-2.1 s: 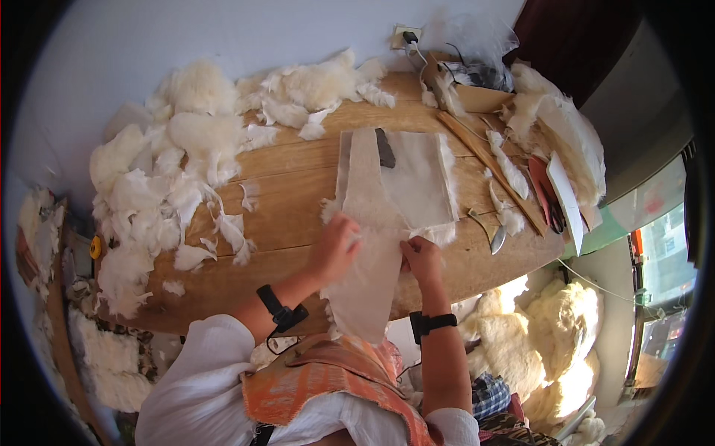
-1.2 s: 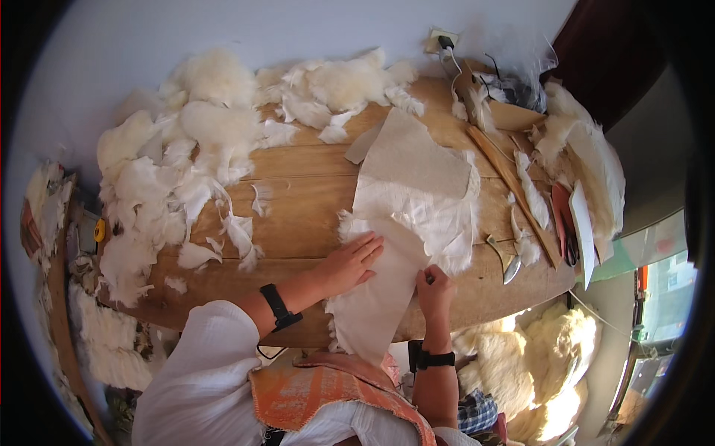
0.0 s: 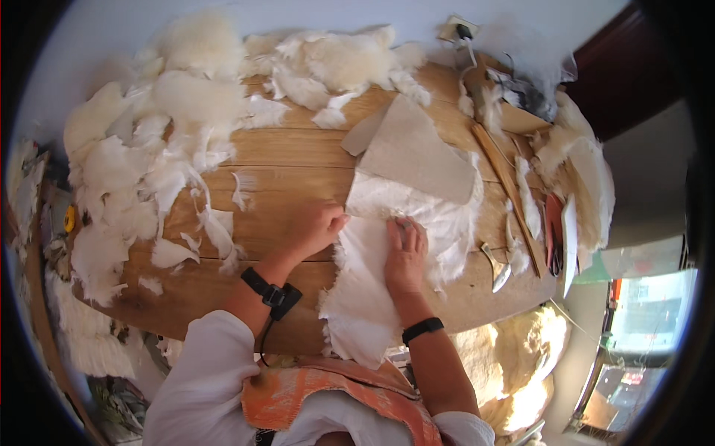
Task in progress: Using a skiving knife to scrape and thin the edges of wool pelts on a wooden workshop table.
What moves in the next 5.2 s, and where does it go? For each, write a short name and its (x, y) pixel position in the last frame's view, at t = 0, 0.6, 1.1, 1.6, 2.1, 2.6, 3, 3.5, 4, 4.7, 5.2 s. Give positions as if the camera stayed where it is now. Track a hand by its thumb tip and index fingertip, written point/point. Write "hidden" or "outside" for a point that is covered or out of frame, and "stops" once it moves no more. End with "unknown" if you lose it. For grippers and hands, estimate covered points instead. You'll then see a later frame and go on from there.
long white wool pelt piece: (361, 284) (378, 283) (365, 291) (367, 308) stops
wide white wool pelt piece: (425, 212) (425, 212) (425, 212) (425, 212) (425, 212) (425, 212) (425, 212) (425, 212) (396, 209) (401, 217) (418, 214)
brass-handled skiving knife: (495, 269) (487, 255) (509, 252) (447, 269) (380, 283) (372, 290) (377, 290) (405, 276) (398, 268) (366, 248) (347, 242)
left hand: (347, 221)/(337, 225) (379, 298)/(380, 270) (409, 278)/(403, 260) (452, 264)/(441, 244) (389, 276)/(384, 272) (382, 282)/(376, 279) (388, 281)/(382, 278) (411, 271)/(406, 267) (407, 262)/(399, 257) (374, 236)/(368, 232) (354, 226)/(346, 224)
right hand: (396, 246)/(392, 223) (484, 258)/(489, 250) (500, 253)/(503, 243) (446, 275)/(440, 269) (429, 252)/(424, 253) (408, 246)/(404, 250) (427, 255)/(421, 256) (426, 256)/(422, 258) (421, 249)/(423, 249) (420, 240)/(422, 238) (477, 165)/(476, 157)

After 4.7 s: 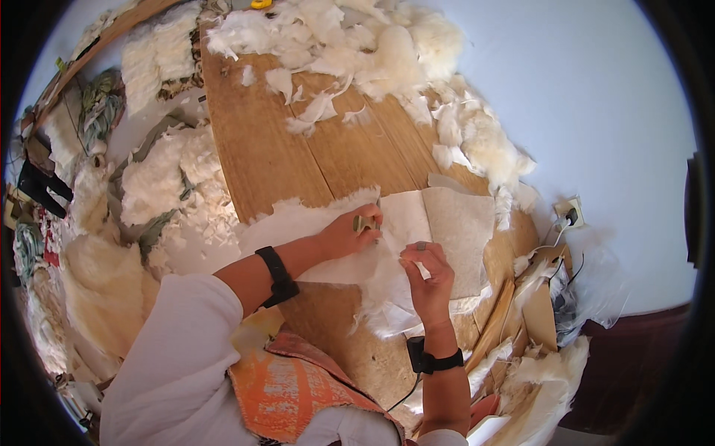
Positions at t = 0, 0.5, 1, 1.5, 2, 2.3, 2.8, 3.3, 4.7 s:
long white wool pelt piece: (311, 236) (311, 236) (311, 236) (311, 236) (387, 255) (299, 275) (313, 252) (298, 253) (286, 263)
wide white wool pelt piece: (404, 251) (415, 267) (415, 267) (416, 281) (410, 271) stops
brass-handled skiving knife: (368, 222) (363, 208) (382, 324) (422, 355) (414, 381) stops
left hand: (378, 231)/(379, 222) (377, 213)/(374, 206) (369, 331)/(383, 315) (426, 246)/(428, 229) (403, 258)/(416, 267) (316, 289)/(326, 292) (270, 277)/(296, 274) (335, 212)/(342, 203) (288, 208)/(284, 204)
right hand: (401, 262)/(405, 259) (493, 262)/(498, 257) (367, 340)/(398, 315) (412, 354)/(422, 352) (395, 333)/(422, 323) (338, 298)/(347, 292) (331, 311)/(354, 313) (341, 287)/(349, 287) (348, 237)/(366, 220)

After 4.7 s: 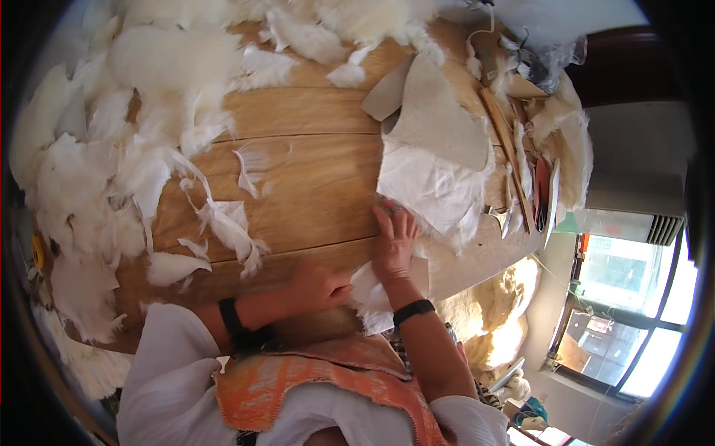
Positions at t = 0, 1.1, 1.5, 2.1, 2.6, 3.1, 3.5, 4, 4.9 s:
beige pattern template: (436, 115) (436, 115) (436, 115) (436, 115) (424, 110) (411, 102) (432, 181) (412, 215) (409, 222)
long white wool pelt piece: (382, 292) (369, 252) (373, 253) (370, 245) (365, 263) stops
left hand: (350, 292)/(339, 291) (367, 194)/(355, 193) (368, 198)/(358, 186) unknown
right hand: (383, 230)/(376, 207) (429, 235)/(431, 237) (435, 232)/(434, 234) (439, 232)/(439, 234) (461, 119)/(464, 102) (442, 82)/(443, 66) (448, 233)/(443, 228) (413, 288)/(407, 282) (410, 334)/(405, 330)

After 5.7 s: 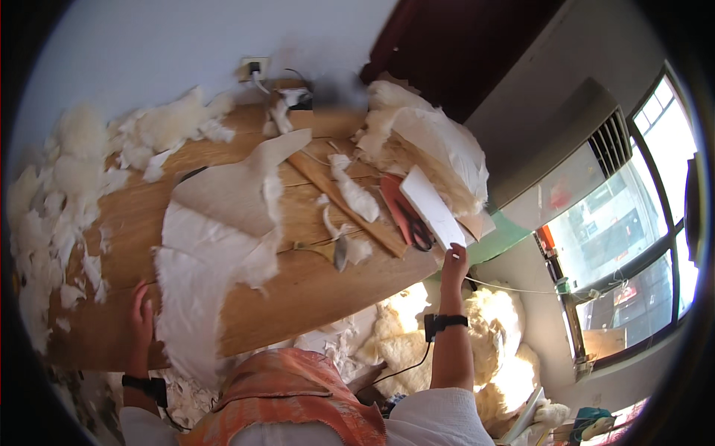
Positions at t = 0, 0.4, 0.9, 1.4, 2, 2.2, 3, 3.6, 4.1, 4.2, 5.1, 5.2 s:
long white wool pelt piece: (192, 307) (192, 307) (184, 309) (181, 308) (185, 308) (186, 308) (184, 309) (182, 308) (180, 305) (179, 307) (169, 311) (169, 311)
sewing needle with white thread: (454, 246) (437, 225) (412, 192) (182, 239) (187, 245) (187, 239) (173, 241) (271, 138) (184, 246) (185, 262) (172, 288) (182, 266)
left hand: (147, 304)/(145, 289) (140, 308)/(132, 299) (167, 259)/(168, 246) (177, 255)/(173, 254) (182, 252)/(183, 246) (184, 252)/(184, 248) (182, 251)/(179, 247) (182, 253)/(181, 248) (178, 251)/(176, 247) (178, 251)/(175, 248) (176, 262)/(170, 255) (180, 290)/(178, 284)
right hand: (449, 249)/(452, 242) (433, 224)/(440, 224) (414, 200)/(414, 201) (184, 244)/(184, 240) (192, 249)/(192, 244) (189, 241)/(191, 239) (184, 253)/(177, 243) (283, 125)/(280, 127) (189, 246)/(184, 242) (192, 266)/(187, 264) (177, 297)/(172, 292) (185, 266)/(184, 266)

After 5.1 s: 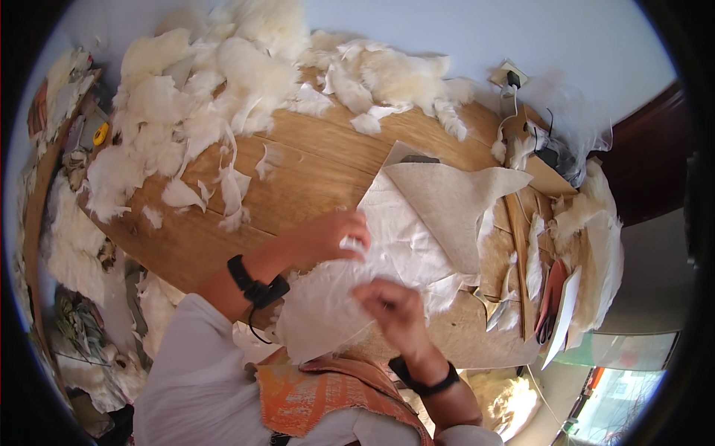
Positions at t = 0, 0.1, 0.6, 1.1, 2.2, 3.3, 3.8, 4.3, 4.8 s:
long white wool pelt piece: (330, 301) (330, 301) (339, 290) (332, 294) (329, 292) (332, 290) (370, 337) (347, 307) (350, 304)
sewing needle with white thread: (355, 290) (369, 260) (331, 355) (361, 257) (345, 288) (435, 329) (502, 358) (527, 323) (489, 308)
left hand: (359, 247)/(358, 237) (352, 283)/(353, 275) (366, 220)/(365, 218) (365, 219)/(365, 224) (366, 222)/(360, 218) (350, 222)/(352, 226) (445, 394)/(449, 389) (375, 300)/(389, 295) (378, 286)/(391, 265)
right hand: (358, 303)/(354, 294) (374, 263)/(371, 260) (343, 362)/(335, 356) (364, 263)/(365, 261) (347, 295)/(347, 290) (436, 337)/(437, 339) (533, 344)/(529, 336) (533, 333)/(528, 321) (396, 281)/(408, 273)

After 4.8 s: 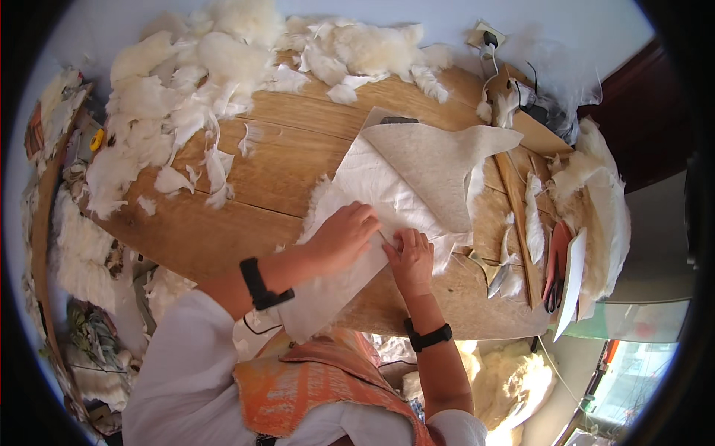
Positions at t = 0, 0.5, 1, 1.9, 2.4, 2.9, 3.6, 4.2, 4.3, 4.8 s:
wide white wool pelt piece: (393, 198) (393, 198) (400, 197) (391, 193) (403, 209) (397, 197) (404, 209) stops
sewing needle with white thread: (487, 271) (439, 255) (391, 237) (381, 222) (537, 228) (394, 240) (379, 270) (340, 329) (357, 300) (378, 263)
left hand: (367, 253)/(377, 229) (370, 243)/(381, 233) (381, 239)/(387, 232) (381, 236)/(384, 229) (381, 239)/(385, 232) (379, 234)/(381, 230) (375, 267)/(377, 260) (388, 232)/(387, 230) stops
right hand: (386, 247)/(397, 239) (383, 253)/(395, 243) (394, 245)/(399, 240) (387, 241)/(392, 231) (559, 231)/(547, 228) (398, 243)/(399, 235) (381, 282)/(381, 275) (357, 328)/(355, 324) (356, 317)/(354, 312) (380, 267)/(382, 264)

